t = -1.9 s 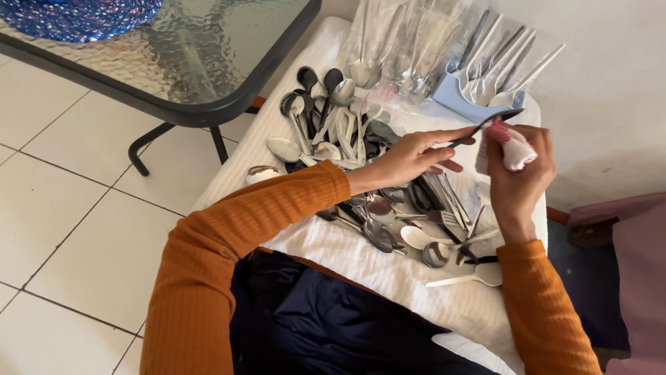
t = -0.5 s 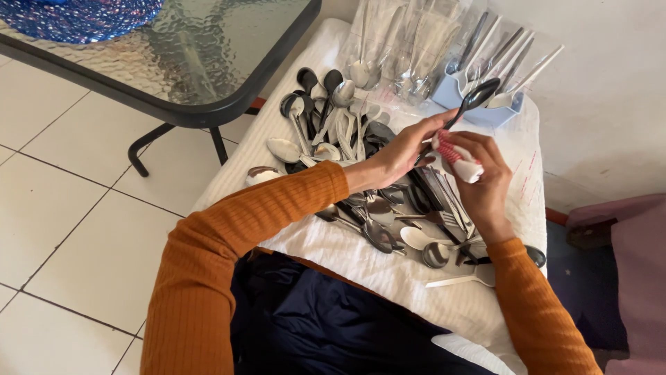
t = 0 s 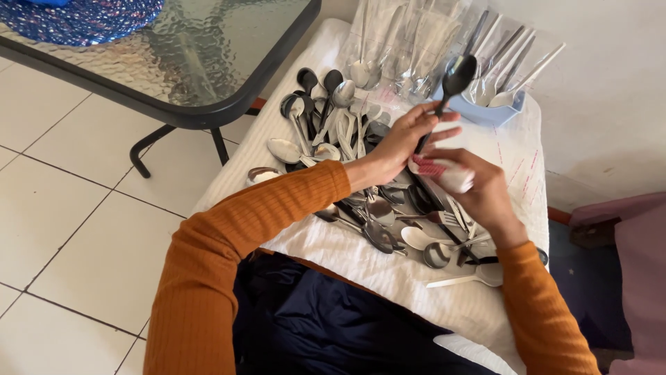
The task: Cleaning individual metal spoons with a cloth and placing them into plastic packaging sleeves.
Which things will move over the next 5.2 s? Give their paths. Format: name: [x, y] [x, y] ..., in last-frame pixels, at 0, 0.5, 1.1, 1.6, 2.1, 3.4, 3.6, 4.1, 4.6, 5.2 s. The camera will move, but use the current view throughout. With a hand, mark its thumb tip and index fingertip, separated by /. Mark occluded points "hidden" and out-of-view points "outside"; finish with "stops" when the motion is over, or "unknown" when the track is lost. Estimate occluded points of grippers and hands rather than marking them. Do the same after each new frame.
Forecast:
black plastic spoon: [442, 104] [462, 111] [518, 107] [532, 112] [517, 111] [482, 109] [486, 109] [523, 103] [515, 113] [476, 129]
red and white checked cloth: [442, 172] [428, 198] stops
clear plastic sleeve with a black utensil: [430, 132] [430, 132] [430, 132] [431, 124] [486, 110] [467, 137] [462, 133] [460, 117] [462, 116] [463, 137]
left hand: [434, 118]/[449, 102] [453, 133]/[463, 115] [400, 130]/[393, 106] [391, 112]/[391, 105] [414, 110]/[413, 104] [460, 139]/[460, 122] [462, 132]/[457, 126] [440, 112]/[436, 105] [438, 110]/[435, 106] [452, 131]/[455, 124]
right hand: [429, 178]/[429, 156] [437, 152]/[454, 143] [495, 138]/[492, 132] [514, 142]/[506, 129] [500, 137]/[497, 140] [477, 140]/[479, 141] [477, 139]/[485, 130] [545, 131]/[555, 124] [552, 133]/[557, 125] [513, 142]/[523, 137]

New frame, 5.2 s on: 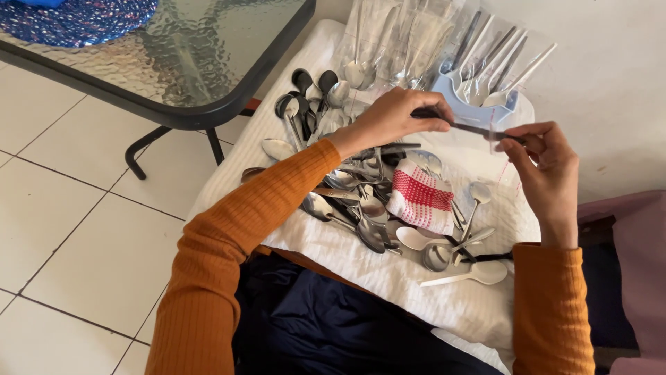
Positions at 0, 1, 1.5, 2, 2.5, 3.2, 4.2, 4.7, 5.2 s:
black plastic spoon: [468, 128] [419, 141] [422, 142] [424, 69] [411, 92] [405, 105] stops
clear plastic sleeve with a black utensil: [453, 135] [438, 154] [437, 156] [442, 91] [438, 75] [435, 77] [445, 73] [439, 79] [432, 88]
left hand: [444, 130]/[448, 123] [421, 156]/[418, 151] [427, 157]/[425, 154] [438, 81]/[442, 71] [427, 63]/[430, 46] [426, 75]/[431, 66] [427, 69]/[426, 37] [425, 49]/outside [419, 52]/[421, 30]
right hand: [504, 141]/[514, 136] [469, 155]/[478, 142] [478, 145]/[476, 149] [491, 104]/[486, 84] [457, 65]/[457, 59] [448, 81]/[447, 78] [468, 73]/[472, 70] [476, 57]/[474, 56] [475, 64]/[479, 59]

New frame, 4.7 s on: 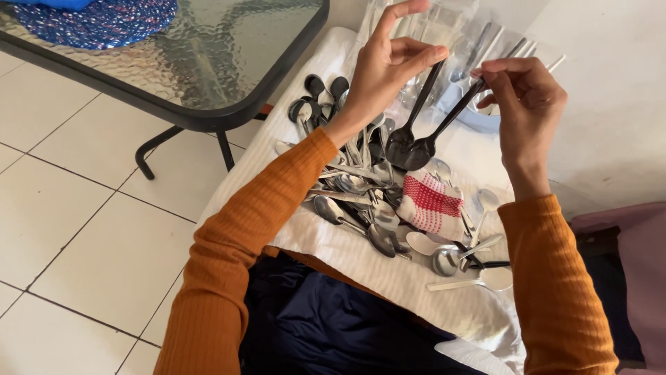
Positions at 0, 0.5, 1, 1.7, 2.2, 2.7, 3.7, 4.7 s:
black plastic spoon: [415, 112] [418, 110] [423, 115] [438, 97] [508, 53] [513, 70] [509, 80] [508, 80]
clear plastic sleeve with a black utensil: [454, 89] [446, 97] [448, 101] [462, 96] [529, 58] [531, 72] [524, 82] [524, 82]
left hand: [442, 60]/[425, 12] [435, 62]/[438, 42] [439, 63]/[441, 52] [444, 96]/[445, 71] [443, 92]/[445, 61] [442, 98]/[446, 71] [441, 132]/[453, 100] [476, 120]/[473, 111]
right hand: [490, 68]/[489, 67] [489, 75]/[493, 71] [490, 75]/[496, 76] [466, 117]/[467, 97] [526, 67]/[533, 56] [529, 80]/[532, 73] [515, 105]/[516, 104] [515, 104]/[512, 100]

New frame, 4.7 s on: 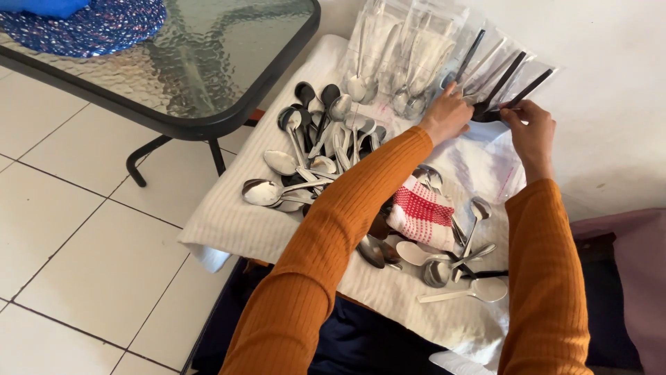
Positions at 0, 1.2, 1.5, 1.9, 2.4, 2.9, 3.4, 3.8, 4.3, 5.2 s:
red and white checked cloth: [423, 211] [423, 211] [423, 211] [423, 211] [423, 211] [419, 208] [422, 213] [447, 191] [440, 201] [441, 203]
black plastic spoon: [328, 106] [328, 106] [328, 101] [328, 97] [338, 83] [402, 117] [413, 134] [375, 125] [387, 146] [385, 141]
left hand: [467, 128]/[464, 118] [389, 109]/[397, 98] [362, 104]/[369, 97] [332, 111]/[324, 103] [335, 93]/[337, 87] [399, 128]/[396, 121] [407, 144]/[406, 141] [369, 129]/[364, 126] [386, 177]/[369, 165] [368, 174]/[368, 169]
right hand: [505, 112]/[501, 107] [513, 125]/[515, 118] [467, 152]/[467, 144] [444, 164]/[445, 157] [432, 183]/[428, 171] [412, 209]/[421, 188] [414, 216]/[419, 198] [444, 185]/[446, 174] [433, 192]/[436, 188] [434, 195]/[438, 193]

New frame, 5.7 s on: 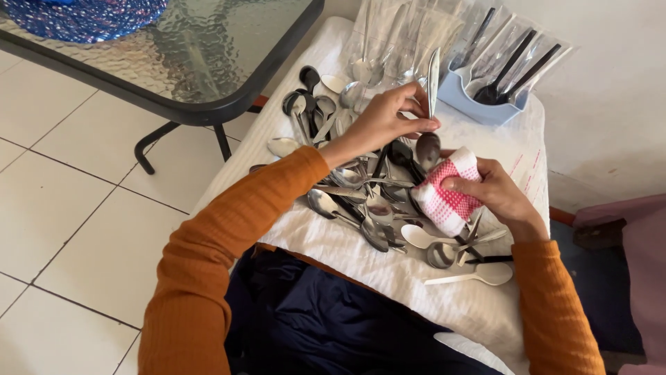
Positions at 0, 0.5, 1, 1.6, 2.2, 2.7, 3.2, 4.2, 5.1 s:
red and white checked cloth: [447, 190] [462, 167] [471, 146] [491, 143] [478, 146] [499, 140] [496, 140] [521, 140] [496, 151]
metal spoon: [431, 117] [428, 151] [438, 130] [446, 134] [449, 135] [450, 134] [449, 134] [450, 138] [459, 147]
left hand: [432, 126]/[427, 109] [425, 116]/[435, 126] [427, 141]/[440, 127] [443, 152]/[456, 131] [444, 154]/[459, 130] [444, 153]/[458, 130] [442, 152]/[458, 130] [447, 147]/[455, 139] [442, 155]/[455, 163]
right hand: [436, 182]/[437, 173] [451, 169]/[444, 158] [455, 145]/[468, 133] [469, 135]/[492, 129] [459, 139]/[477, 132] [479, 133]/[499, 127] [476, 134]/[498, 132] [521, 123]/[521, 120] [502, 122]/[500, 125]

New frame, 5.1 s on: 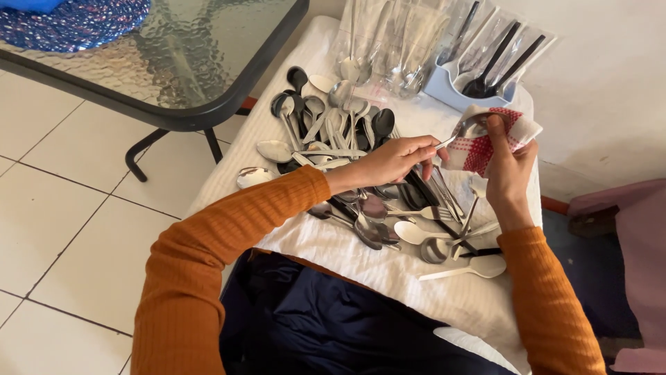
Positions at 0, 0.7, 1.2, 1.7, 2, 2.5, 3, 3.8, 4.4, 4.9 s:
red and white checked cloth: [484, 144] [472, 150] [457, 157] [465, 155] [466, 148] [464, 156] [440, 173] [456, 169] [449, 176] [489, 144]
metal spoon: [447, 142] [447, 140] [449, 133] [472, 128] [469, 122] [462, 130] [430, 134] [439, 117] [427, 107] [424, 103]
left hand: [431, 150]/[444, 158] [430, 151]/[443, 159] [431, 144]/[429, 153] [430, 154]/[429, 163] [430, 148]/[425, 156] [435, 136]/[441, 130] [438, 134]/[444, 135] [445, 125]/[458, 115] [428, 110]/[439, 99] [423, 109]/[430, 96]
right hand: [488, 115]/[487, 118] [488, 112]/[481, 117] [453, 127]/[458, 129] [478, 118]/[478, 129] [463, 118]/[467, 125] [455, 122]/[453, 137] [434, 138]/[438, 139] [441, 146]/[447, 159] [437, 147]/[438, 158] [455, 138]/[477, 133]

